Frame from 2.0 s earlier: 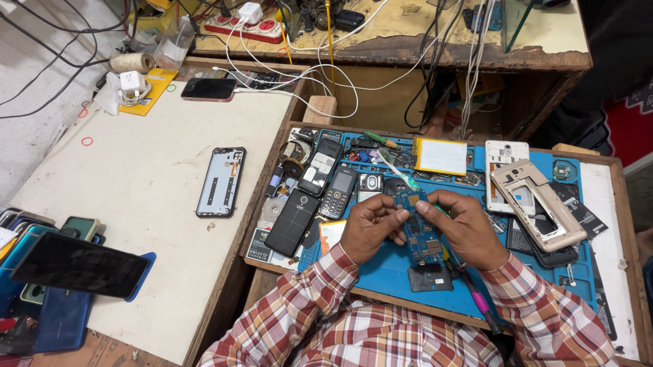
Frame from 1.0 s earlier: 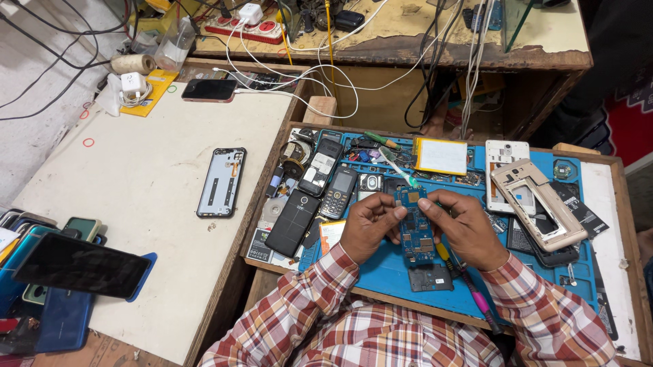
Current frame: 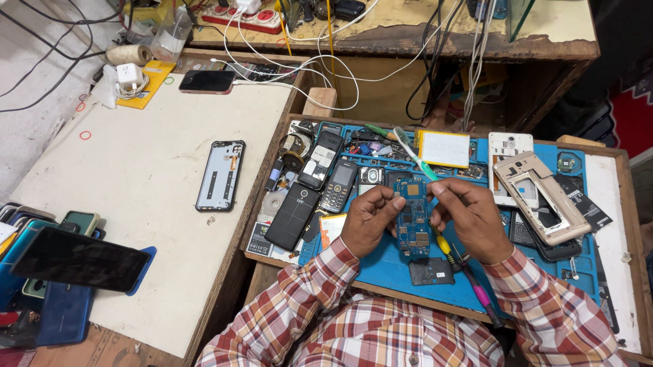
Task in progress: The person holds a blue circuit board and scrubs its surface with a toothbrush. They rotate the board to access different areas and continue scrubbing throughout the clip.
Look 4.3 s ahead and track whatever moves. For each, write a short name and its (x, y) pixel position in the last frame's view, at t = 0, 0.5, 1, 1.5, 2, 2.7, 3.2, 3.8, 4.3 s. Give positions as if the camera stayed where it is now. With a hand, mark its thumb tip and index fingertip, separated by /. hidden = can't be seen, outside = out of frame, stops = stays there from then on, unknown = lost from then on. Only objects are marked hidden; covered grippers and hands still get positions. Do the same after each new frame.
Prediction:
blue circuit board: (412, 218) (414, 221) (424, 214) (419, 213) (421, 217) (405, 191) (423, 176) (421, 173) (426, 170)
green and white toothbrush: (426, 169) (430, 166) (447, 156) (441, 156) (443, 161) (426, 182) (444, 170) (440, 188) (445, 200)
left hand: (399, 202)/(401, 204) (402, 206)/(409, 206) (408, 214)/(415, 208) (403, 210)/(412, 208) (403, 213)/(411, 213) (389, 192)/(397, 186) (403, 209)/(410, 190) (401, 204)/(406, 198) (403, 206)/(401, 202)
right hand: (438, 189)/(426, 195) (432, 194)/(423, 186) (444, 185)/(438, 176) (441, 191)/(432, 172) (438, 194)/(432, 178) (422, 204)/(417, 201) (440, 186)/(432, 186) (432, 193)/(426, 197) (434, 191)/(429, 198)

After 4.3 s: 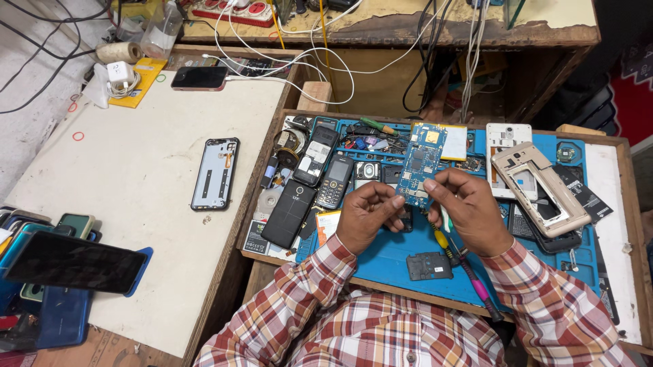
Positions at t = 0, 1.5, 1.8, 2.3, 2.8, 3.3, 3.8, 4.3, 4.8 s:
green and white toothbrush: (441, 194) (433, 167) stops

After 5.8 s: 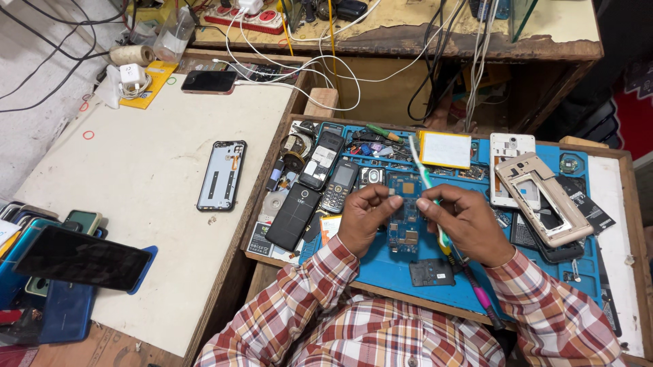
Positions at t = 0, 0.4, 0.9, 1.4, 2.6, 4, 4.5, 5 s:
blue circuit board: (403, 212) (412, 227) (416, 229) (408, 220) (405, 217) (412, 213) (409, 218) (407, 218)
green and white toothbrush: (426, 181) (432, 177) (438, 171) (435, 177) (425, 183) (432, 177) (426, 181) (425, 181)
left hand: (395, 200)/(397, 200) (408, 215)/(405, 211) (407, 215)/(409, 210) (401, 203)/(407, 202) (397, 201)/(400, 200) (395, 200)/(405, 195) (397, 199)/(403, 203) (397, 200)/(400, 203)
right hand: (421, 208)/(417, 209) (429, 200)/(423, 202) (434, 196)/(428, 199) (429, 199)/(423, 199) (420, 208)/(420, 214) (428, 200)/(425, 207) (422, 206)/(422, 212) (419, 208)/(423, 215)

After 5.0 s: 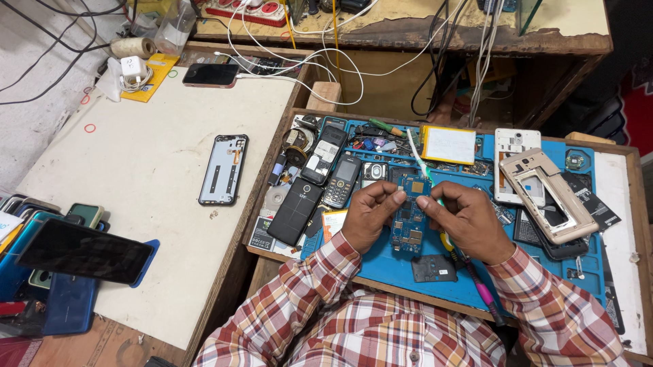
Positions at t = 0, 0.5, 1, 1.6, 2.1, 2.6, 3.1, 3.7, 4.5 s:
blue circuit board: (409, 214) (407, 218) (407, 219) (408, 218) (410, 216) (410, 216) (410, 216) (410, 217) (422, 207)
left hand: (399, 196)/(403, 198) (406, 204)/(403, 201) (404, 201)/(398, 206) (400, 196)/(402, 203) (402, 198)/(405, 200) (402, 199)/(406, 201) (403, 202)/(403, 200) (402, 201)/(403, 202) (411, 212)/(416, 206)
right hand: (422, 204)/(426, 211) (420, 206)/(425, 214) (419, 208)/(426, 216) (421, 207)/(427, 216) (424, 205)/(428, 214) (423, 204)/(429, 215) (423, 205)/(428, 215) (422, 205)/(427, 215) (427, 199)/(426, 198)

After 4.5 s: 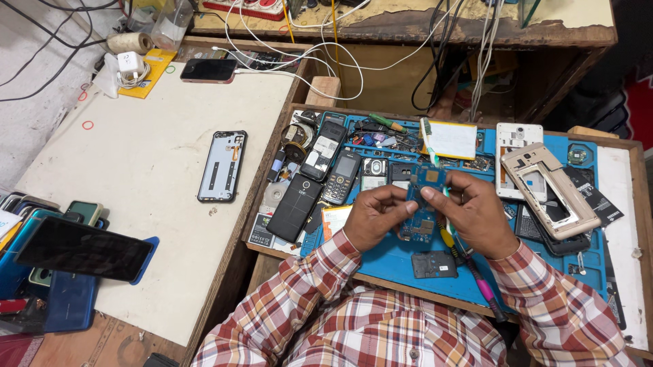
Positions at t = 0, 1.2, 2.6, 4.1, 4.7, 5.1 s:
blue circuit board: (422, 203) (434, 213) (401, 182) (406, 182) (383, 169) (385, 169)
green and white toothbrush: (436, 164) (429, 170) (427, 172) (424, 185) (433, 168) (432, 168)
left hand: (411, 208)/(416, 201) (419, 221)/(425, 209) (392, 187)/(399, 181) (385, 182)/(399, 179) (361, 167)/(383, 153) (365, 168)/(384, 150)
right hand: (428, 195)/(426, 193) (420, 205)/(433, 209) (419, 206)/(420, 199) (422, 204)/(418, 209) (446, 188)/(443, 160) (438, 185)/(439, 163)

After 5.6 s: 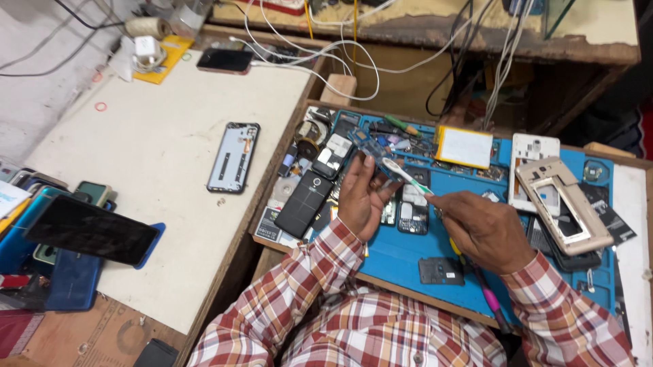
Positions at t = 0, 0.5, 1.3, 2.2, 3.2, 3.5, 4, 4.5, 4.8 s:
blue circuit board: (373, 153) (396, 166) (387, 185) (386, 188) (397, 183) (393, 178) (391, 168) (394, 171) (397, 173)
green and white toothbrush: (426, 192) (430, 188) (429, 184) (439, 176) (444, 169) (453, 168) (432, 195) (444, 180) (449, 171)
left hand: (369, 158)/(378, 150) (379, 165)/(395, 163) (374, 168)/(403, 144) (373, 171)/(397, 142) (381, 173)/(397, 141) (376, 170)/(396, 146) (370, 163)/(397, 161) (373, 165)/(401, 164) (375, 166)/(407, 161)
right hand: (446, 214)/(433, 200) (447, 206)/(435, 191) (445, 199)/(441, 182) (458, 194)/(454, 180) (462, 188)/(460, 173) (473, 184)/(471, 171) (454, 207)/(450, 195) (465, 196)/(462, 188) (469, 189)/(469, 178)

